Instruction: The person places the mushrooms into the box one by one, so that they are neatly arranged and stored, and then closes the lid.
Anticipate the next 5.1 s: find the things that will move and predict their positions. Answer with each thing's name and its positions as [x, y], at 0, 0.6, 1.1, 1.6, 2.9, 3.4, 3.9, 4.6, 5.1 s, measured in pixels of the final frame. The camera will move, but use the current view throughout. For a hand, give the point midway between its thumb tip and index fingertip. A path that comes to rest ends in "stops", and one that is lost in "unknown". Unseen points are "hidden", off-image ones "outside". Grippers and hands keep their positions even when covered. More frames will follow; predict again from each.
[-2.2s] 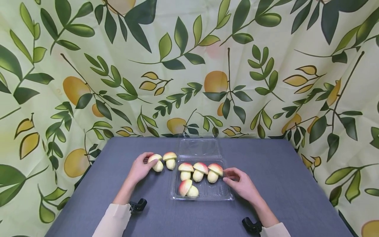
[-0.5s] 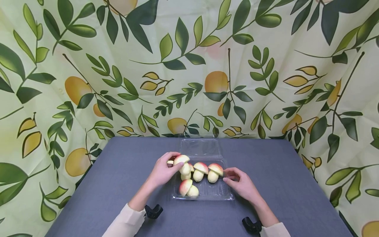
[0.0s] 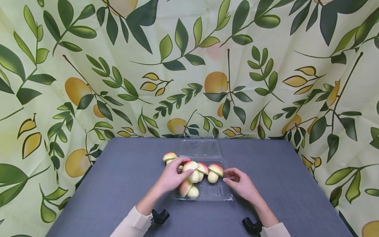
red-capped toy mushroom: [192, 170] [200, 180] [204, 186] stops
left hand: [193, 167] [204, 177] [208, 185] [206, 183] [183, 163] [175, 157] stops

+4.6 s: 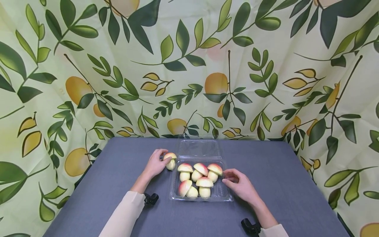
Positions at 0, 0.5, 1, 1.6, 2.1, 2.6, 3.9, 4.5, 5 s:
red-capped toy mushroom: [170, 161] [171, 160] [168, 160] [167, 156] [174, 155] [184, 158] [208, 174] [216, 182] [218, 187]
left hand: [171, 156] [173, 156] [170, 155] [169, 152] [176, 151] [186, 154] [212, 169] [221, 180] [224, 188]

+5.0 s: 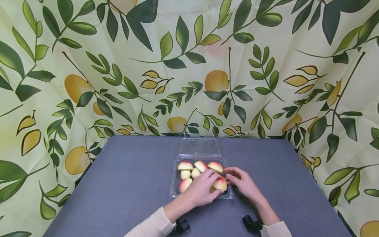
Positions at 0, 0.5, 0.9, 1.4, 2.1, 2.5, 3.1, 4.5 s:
left hand: [224, 186] [221, 185] [209, 179] [190, 167] [175, 155] [174, 151] [177, 152] [176, 142]
right hand: [228, 174] [227, 174] [228, 172] [232, 167] [232, 157] [230, 153] [225, 152] [229, 143]

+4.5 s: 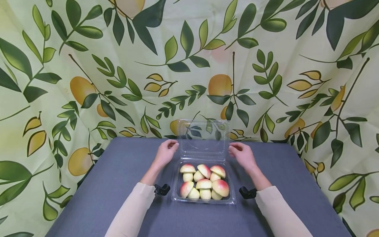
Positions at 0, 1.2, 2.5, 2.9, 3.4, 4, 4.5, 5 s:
clear plastic box with hinged lid: [203, 172] [204, 176] [204, 181] [204, 181] [204, 181] [204, 181] [204, 178] [204, 177]
left hand: [179, 145] [175, 152] [178, 171] [178, 172] [181, 182] [182, 182] stops
right hand: [232, 147] [237, 155] [232, 177] [232, 177] [232, 177] [235, 186] stops

